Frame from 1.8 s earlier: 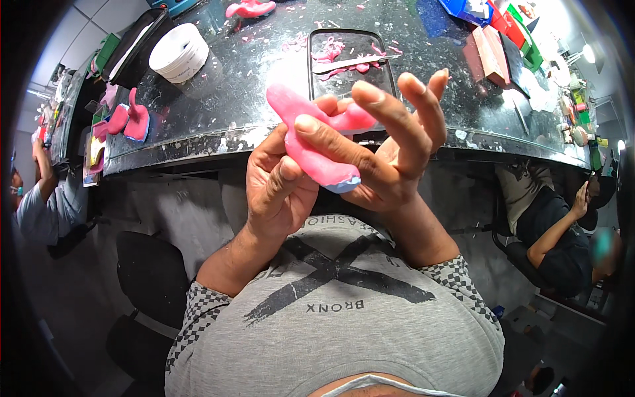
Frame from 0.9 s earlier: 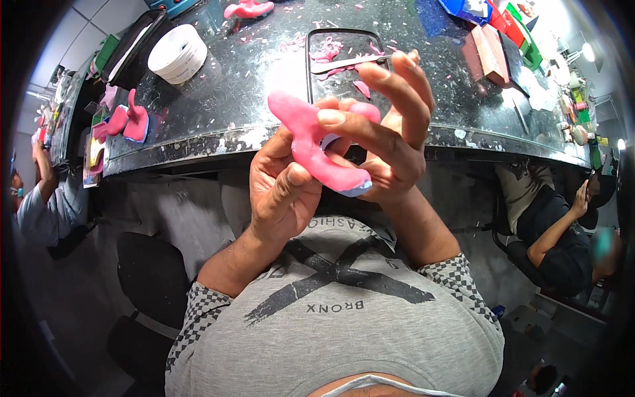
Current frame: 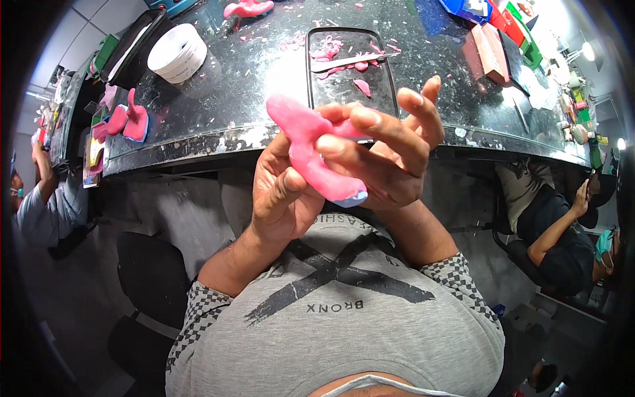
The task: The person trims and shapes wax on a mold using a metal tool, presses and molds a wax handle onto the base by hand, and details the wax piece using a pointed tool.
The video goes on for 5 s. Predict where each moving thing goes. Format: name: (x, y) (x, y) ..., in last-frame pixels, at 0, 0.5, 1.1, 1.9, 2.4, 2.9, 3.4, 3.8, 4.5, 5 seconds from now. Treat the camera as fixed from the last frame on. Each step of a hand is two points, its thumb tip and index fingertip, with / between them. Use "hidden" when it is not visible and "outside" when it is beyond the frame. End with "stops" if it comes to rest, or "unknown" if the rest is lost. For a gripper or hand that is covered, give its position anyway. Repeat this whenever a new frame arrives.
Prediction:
pink wax piece on blue mold: (311, 143) (293, 121) (295, 128) (298, 130) (298, 124) (294, 121) (295, 116) (287, 110) (305, 152) (304, 158)
left hand: (285, 174)/(322, 105) (249, 140)/(308, 92) (276, 132)/(293, 110) (278, 133)/(301, 106) (288, 121)/(305, 109) (282, 116)/(307, 109) (296, 118)/(304, 96) (278, 115)/(295, 95) (276, 130)/(310, 132) (259, 125)/(307, 139)
right hand: (304, 163)/(310, 152) (309, 145)/(328, 110) (309, 149)/(312, 111) (309, 144)/(315, 114) (314, 137)/(314, 112) (307, 131)/(308, 105) (308, 115)/(314, 94) (313, 119)/(310, 93) (335, 150)/(312, 85) (329, 173)/(305, 136)

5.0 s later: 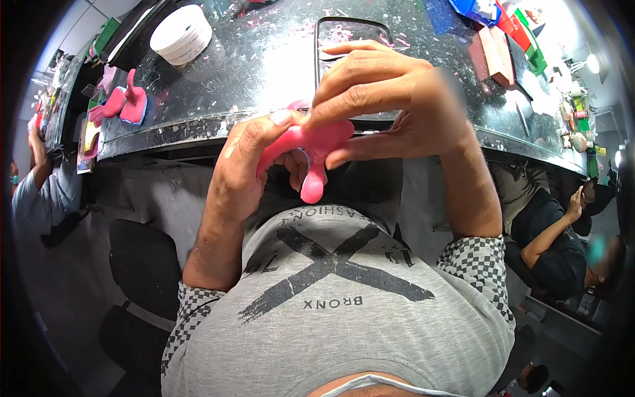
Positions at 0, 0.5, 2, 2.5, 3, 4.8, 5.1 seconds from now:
pink wax piece on blue mold: (312, 145) (304, 139) (296, 158) (295, 159) stops
left hand: (267, 108)/(314, 127) (265, 107)/(316, 127) (267, 99)/(318, 144) (272, 103)/(323, 145) (275, 103)/(322, 151) (240, 112)/(299, 137) (241, 115)/(298, 138)
right hand: (337, 162)/(315, 122) (338, 127)/(322, 105) (330, 146)/(312, 124) (324, 149)/(306, 135) (330, 143)/(303, 121) (329, 167)/(303, 132) (329, 172)/(301, 133)

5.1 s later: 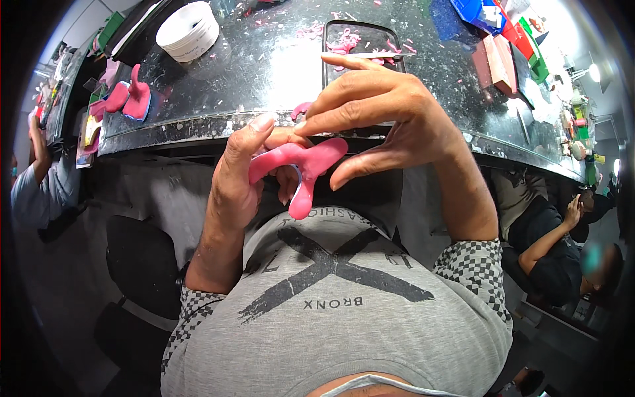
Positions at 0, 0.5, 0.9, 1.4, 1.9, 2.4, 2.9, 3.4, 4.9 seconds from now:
pink wax piece on blue mold: (304, 165) (302, 164) (294, 147) (294, 146) (309, 166) (309, 148) (298, 132) stops
left hand: (249, 114)/(304, 140) (249, 111)/(308, 146) (240, 118)/(302, 135) (243, 124)/(298, 131) (239, 128)/(324, 147) (307, 152)/(324, 121) (276, 127)/(306, 120) (280, 131)/(301, 124) (266, 124)/(296, 125)
right hand: (336, 175)/(310, 135) (345, 170)/(318, 133) (328, 141)/(313, 116) (310, 130)/(296, 109) (335, 152)/(287, 138) (316, 120)/(285, 107) (318, 131)/(304, 114) (309, 134)/(303, 112) (303, 111)/(291, 98)

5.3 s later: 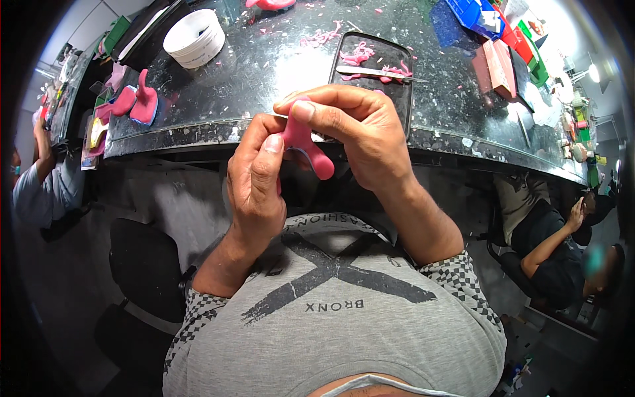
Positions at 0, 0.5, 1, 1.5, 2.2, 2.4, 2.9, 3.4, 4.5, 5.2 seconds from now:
pink wax piece on blue mold: (301, 139) (288, 134) (287, 141) (296, 162) (290, 153) (266, 108) (285, 59) (284, 58) (283, 65) (272, 68)
left hand: (267, 130)/(299, 127) (245, 120)/(296, 120) (223, 112)/(292, 120) (222, 124)/(294, 125) (224, 119)/(297, 123) (222, 101)/(271, 85) (227, 93)/(286, 57) (218, 98)/(280, 58) (246, 120)/(281, 63) (269, 124)/(267, 64)
right hand: (305, 108)/(288, 97) (337, 71)/(290, 72) (314, 159)/(281, 90) (328, 169)/(301, 134) (325, 165)/(273, 83) (298, 142)/(298, 72) (319, 83)/(324, 44) (318, 85)/(324, 43) (294, 97)/(281, 70) (298, 98)/(286, 75)

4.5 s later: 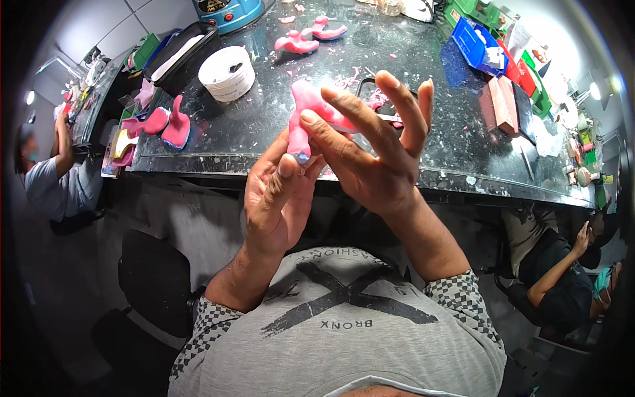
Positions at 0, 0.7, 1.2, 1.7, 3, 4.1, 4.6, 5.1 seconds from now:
pink wax piece on blue mold: (312, 114) (302, 116) (304, 118) (310, 114) (326, 137) (330, 141) (329, 143) (348, 170)
left hand: (281, 161)/(309, 111) (301, 166)/(297, 110) (301, 171)/(301, 110) (256, 150)/(310, 105) (296, 155)/(329, 124) (304, 150)/(331, 127) (308, 147)/(337, 140) (332, 162)/(350, 158)
right hand: (319, 142)/(310, 119) (322, 143)/(314, 124) (318, 139)/(319, 115) (345, 135)/(356, 113) (333, 144)/(334, 115) (348, 141)/(322, 128) (334, 149)/(319, 131) (371, 178)/(336, 130)

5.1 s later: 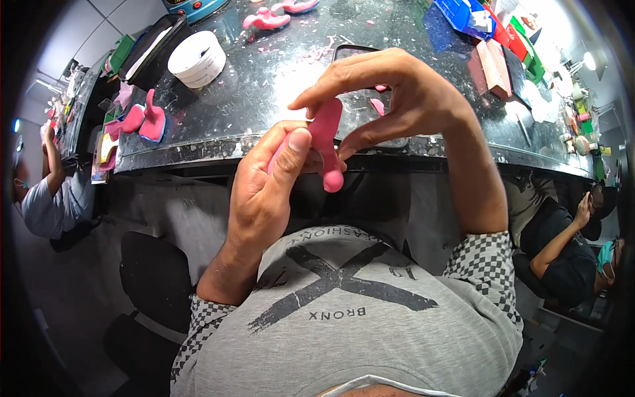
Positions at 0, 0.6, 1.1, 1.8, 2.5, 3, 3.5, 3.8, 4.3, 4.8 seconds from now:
pink wax piece on blue mold: (321, 141) (323, 148) (324, 154) (322, 158) (321, 162) (317, 162) (299, 140) (309, 44) outside (313, 18)
left hand: (302, 133)/(325, 128) (291, 132)/(327, 132) (274, 125)/(325, 133) (283, 138)/(319, 135) (284, 141)/(321, 150) (279, 141)/(320, 153) (275, 78)/(330, 108) (241, 34)/(304, 36) (333, 3)/outside (334, 24)/outside
right hand: (349, 148)/(301, 98) (350, 145)/(315, 107) (349, 160)/(313, 133) (345, 165)/(314, 139) (354, 161)/(318, 135) (361, 154)/(319, 124) (330, 148)/(300, 109) (334, 57)/(320, 38) outside (336, 24)/(329, 8)

